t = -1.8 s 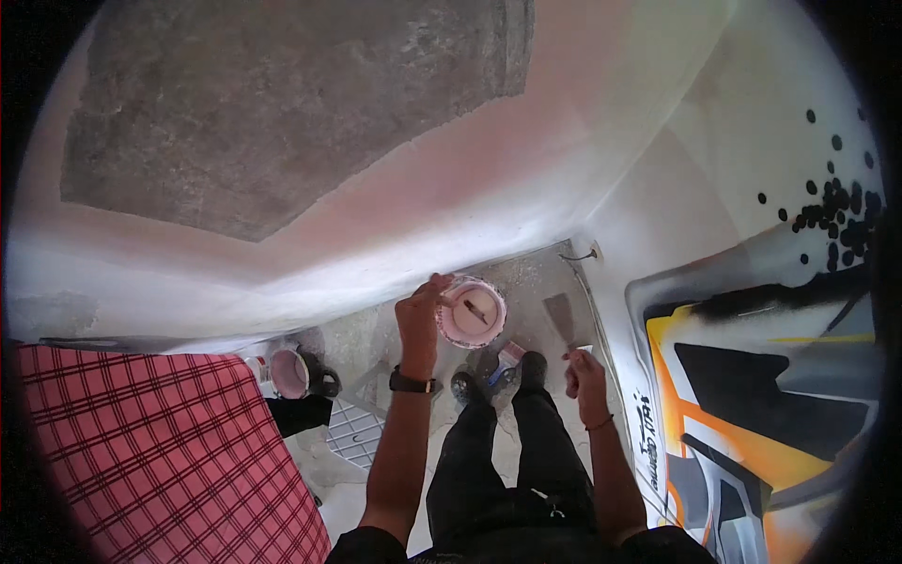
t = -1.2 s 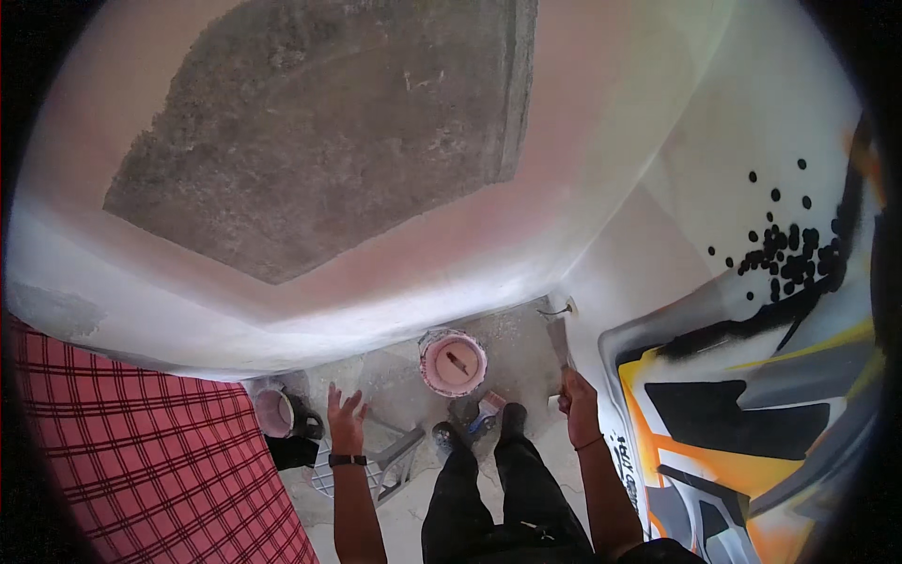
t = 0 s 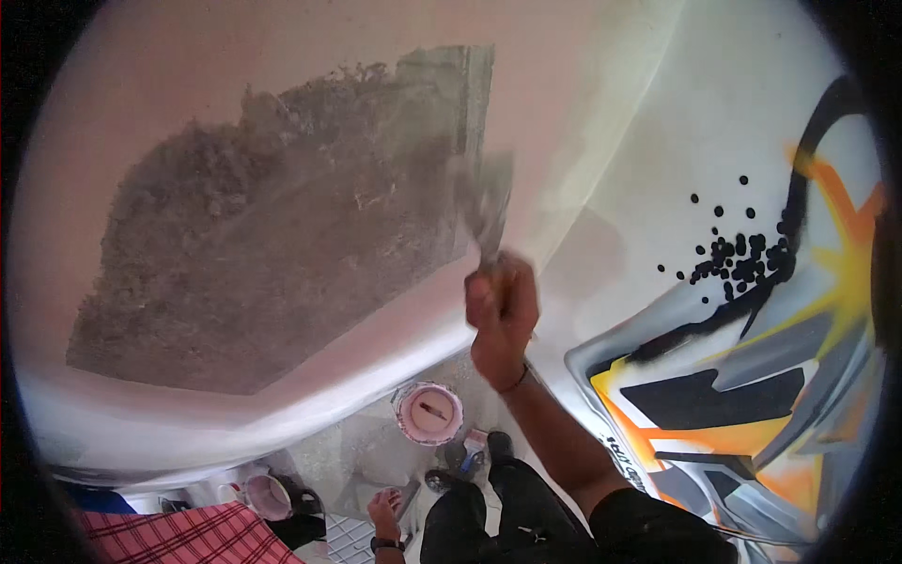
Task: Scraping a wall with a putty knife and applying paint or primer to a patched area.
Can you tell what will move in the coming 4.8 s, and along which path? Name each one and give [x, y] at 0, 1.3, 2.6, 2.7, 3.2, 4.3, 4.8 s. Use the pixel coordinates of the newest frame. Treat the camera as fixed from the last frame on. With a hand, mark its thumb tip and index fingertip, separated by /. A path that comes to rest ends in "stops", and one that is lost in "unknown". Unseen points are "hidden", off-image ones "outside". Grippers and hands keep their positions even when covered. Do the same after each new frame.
metal putty knife: [488, 233] [452, 262] [487, 302] [498, 340] [476, 297] [478, 347] [506, 379]
left hand: [383, 488]/[389, 488] [384, 439]/[387, 429] [415, 421]/[411, 411] [429, 416]/[438, 412] [446, 389]/[443, 384] [470, 362]/[469, 352] [413, 458]/[418, 456]
right hand: [485, 284]/[494, 258] [459, 298]/[451, 292] [483, 322]/[498, 335] [496, 358]/[509, 370] [478, 320]/[487, 330] [481, 373]/[486, 367] [499, 385]/[507, 391]

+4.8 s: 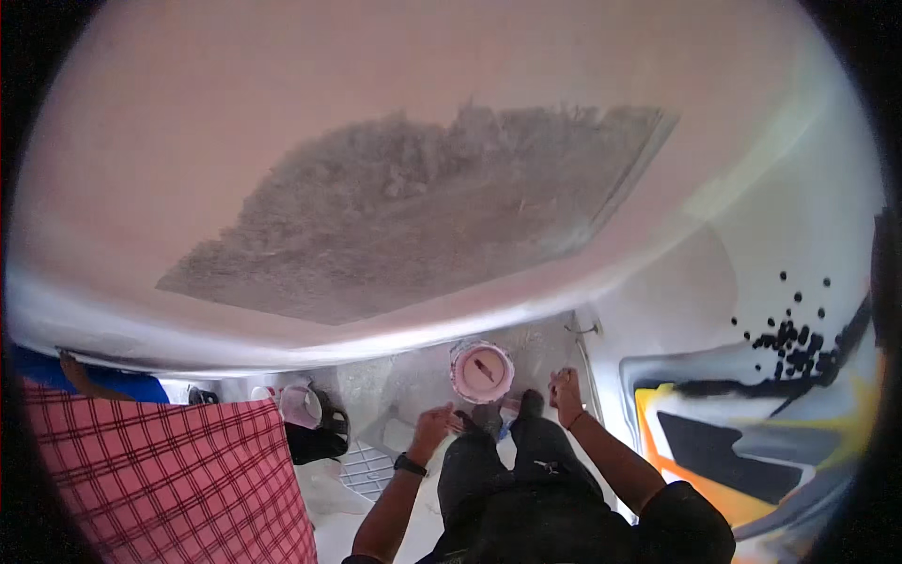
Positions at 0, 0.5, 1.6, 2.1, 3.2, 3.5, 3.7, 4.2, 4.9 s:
metal putty knife: [562, 367] [474, 380] [609, 361] [616, 366] [542, 408] [552, 407] [545, 409] [602, 394] [595, 401]
wide paintbrush with blue handle: [509, 410] [509, 410] [509, 410] [509, 410] [508, 415] [510, 417] [510, 416] [536, 383] [630, 251]
left hand: [454, 414]/[459, 413] [425, 392]/[433, 394] [520, 359]/[512, 336] [488, 366]/[505, 365] [509, 428]/[499, 424] [513, 432]/[506, 429] [512, 435]/[507, 432] [528, 416]/[522, 408] [670, 355]/[670, 352]
right hand: [554, 370]/[559, 378] [476, 401]/[475, 408] [598, 377]/[598, 383] [610, 381]/[610, 389] [539, 415]/[538, 418] [546, 416]/[545, 418] [543, 415]/[543, 418] [597, 403]/[600, 405] [592, 409]/[593, 412]

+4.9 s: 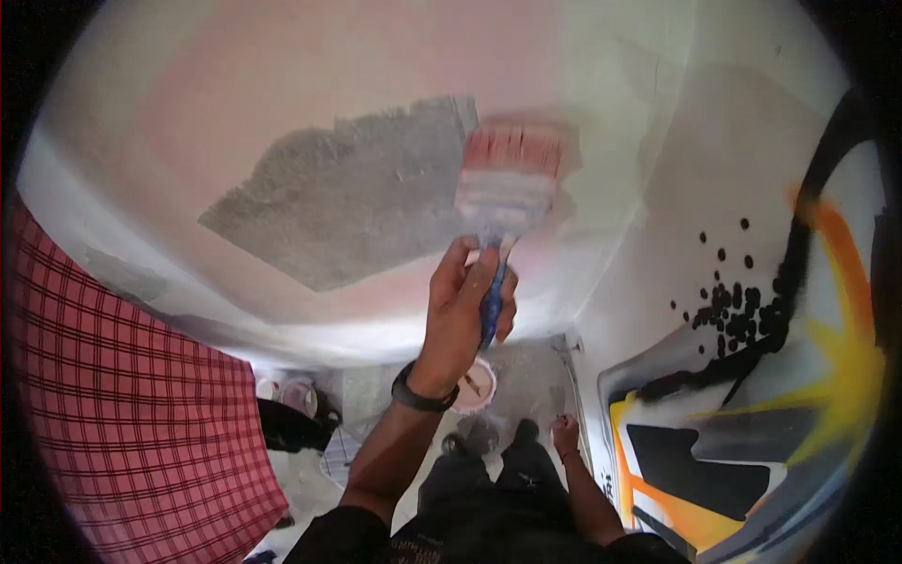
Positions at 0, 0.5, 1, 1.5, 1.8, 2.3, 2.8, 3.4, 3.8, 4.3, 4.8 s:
metal putty knife: [561, 407] [587, 382] [578, 382] [569, 372] [578, 383] [586, 298] [573, 164] [603, 225] [652, 268] [662, 309] [653, 293]
wide paintbrush with blue handle: [502, 209] [486, 208] [489, 195] [512, 195] [540, 215] [532, 195] [506, 176] [535, 186] [515, 210] [543, 197] [528, 179]
left hand: [491, 255]/[499, 258] [489, 263]/[480, 252] [512, 293]/[495, 251] [505, 288]/[478, 259] [525, 267]/[508, 248] [546, 258]/[542, 250] [543, 270]/[542, 254] [563, 316]/[563, 243] [543, 302]/[550, 253] [527, 236]/[558, 231] [518, 214]/[548, 206]
right hand: [557, 415]/[559, 419] [582, 393]/[582, 399] [574, 392]/[575, 397] [564, 386]/[565, 391] [573, 395]/[573, 397] [586, 325]/[578, 326] [544, 198]/[553, 208] [542, 293]/[569, 244] [556, 304]/[595, 289] [565, 307]/[601, 311] [544, 286]/[586, 296]

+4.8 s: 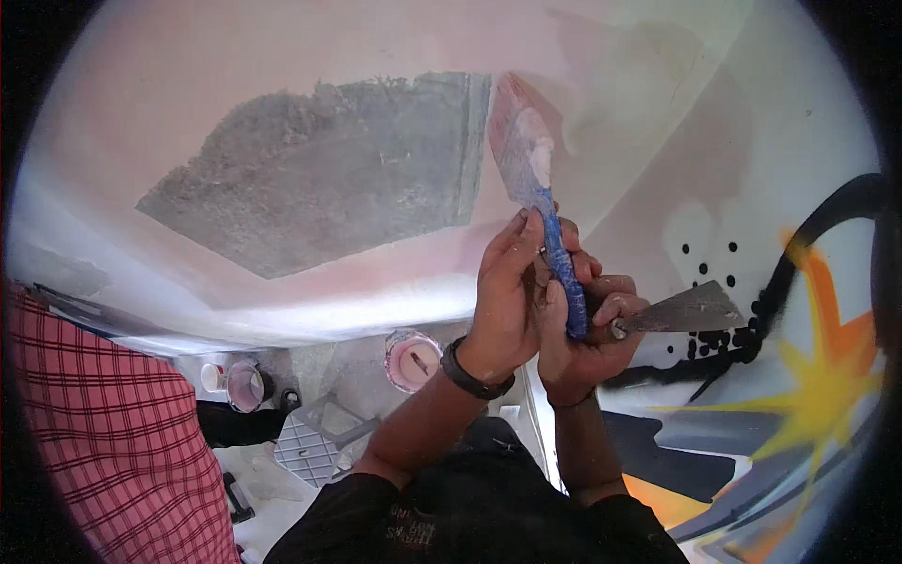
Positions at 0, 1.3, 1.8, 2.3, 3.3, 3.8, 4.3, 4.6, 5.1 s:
metal putty knife: [662, 316] [554, 298] [625, 278] [619, 259] [593, 283] [545, 298] [547, 304] [545, 299] [536, 297]
wide paintbrush with blue handle: [533, 176] [506, 238] [519, 162] [511, 167] [502, 211] [490, 243] stops
left hand: [532, 220]/[560, 212] [503, 269]/[523, 270] [508, 203]/[544, 208] [501, 198]/[539, 207] [500, 245]/[526, 246] [487, 266]/[507, 277] [482, 272]/[499, 284] stops
right hand: [550, 298]/[594, 312] [509, 310]/[536, 296] [526, 280]/[565, 296] [530, 274]/[567, 280] [520, 298]/[553, 303] [499, 313]/[521, 307] [495, 311]/[515, 314] [493, 310]/[514, 309] [493, 305]/[509, 308]

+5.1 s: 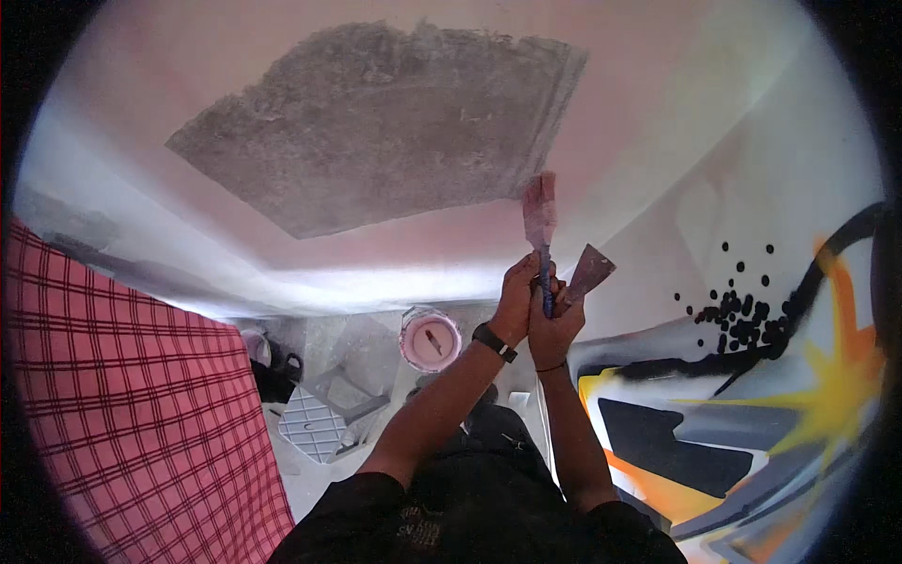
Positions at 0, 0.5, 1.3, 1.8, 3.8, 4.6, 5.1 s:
metal putty knife: [582, 281] [593, 302] [688, 259] [669, 210] [609, 256] [578, 271] [567, 279]
wide paintbrush with blue handle: [541, 230] [543, 232] [605, 145] [587, 137] [566, 207] [545, 231] [531, 237]
left hand: [536, 252]/[550, 269] [539, 256]/[553, 273] [591, 176]/[617, 194] [571, 177]/[603, 188] [563, 236]/[582, 248] [542, 253]/[557, 263] [525, 256]/[542, 268]
right hand: [539, 286]/[555, 290] [539, 299]/[562, 308] [597, 251]/[634, 265] [595, 247]/[637, 219] [574, 275]/[594, 278] [549, 287]/[567, 290] [532, 294]/[552, 296]

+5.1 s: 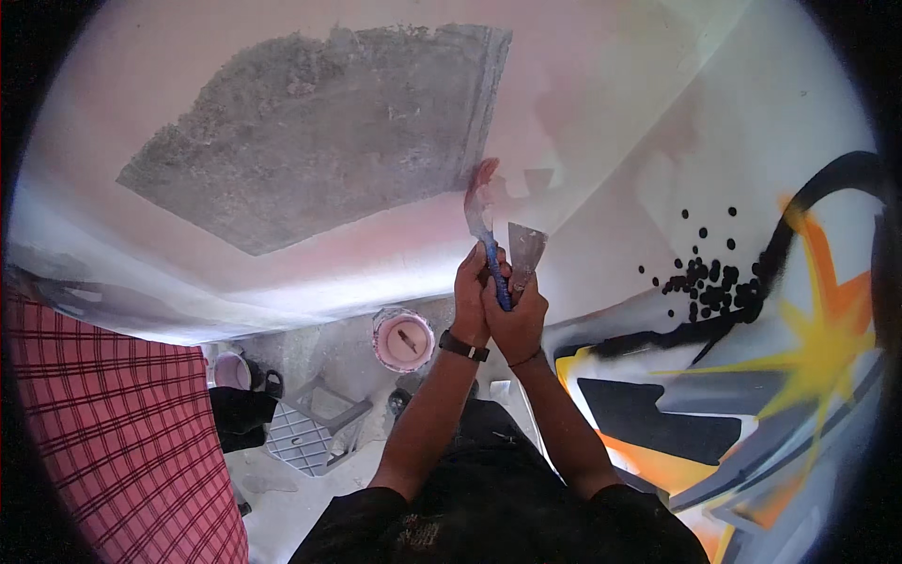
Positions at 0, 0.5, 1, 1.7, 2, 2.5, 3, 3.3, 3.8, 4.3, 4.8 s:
metal putty knife: [524, 262] [571, 229] [629, 184] [591, 229] [568, 241] [533, 255] [546, 255] [585, 209] [638, 174] [601, 208] [636, 138]
wide paintbrush with blue handle: [483, 223] [507, 183] [542, 113] [515, 149] [510, 175] [493, 212] [499, 212] [516, 154] [554, 98] [536, 142] [550, 90]
left hand: [479, 243]/[498, 254] [503, 211]/[526, 224] [525, 140]/[566, 166] [511, 180]/[536, 196] [506, 207]/[528, 221] [488, 239]/[508, 251] [492, 236]/[516, 252] [507, 181]/[538, 207] [536, 133]/[573, 164] [528, 174]/[560, 197] [538, 124]/[579, 146]
right hand: [490, 281]/[511, 281] [518, 259]/[547, 259] [552, 215]/[582, 207] [527, 252]/[555, 247] [518, 262]/[539, 252] [501, 276]/[518, 273] [503, 279]/[524, 276] [525, 238]/[550, 231] [555, 202]/[583, 196] [544, 233]/[573, 225] [571, 187]/[602, 181]

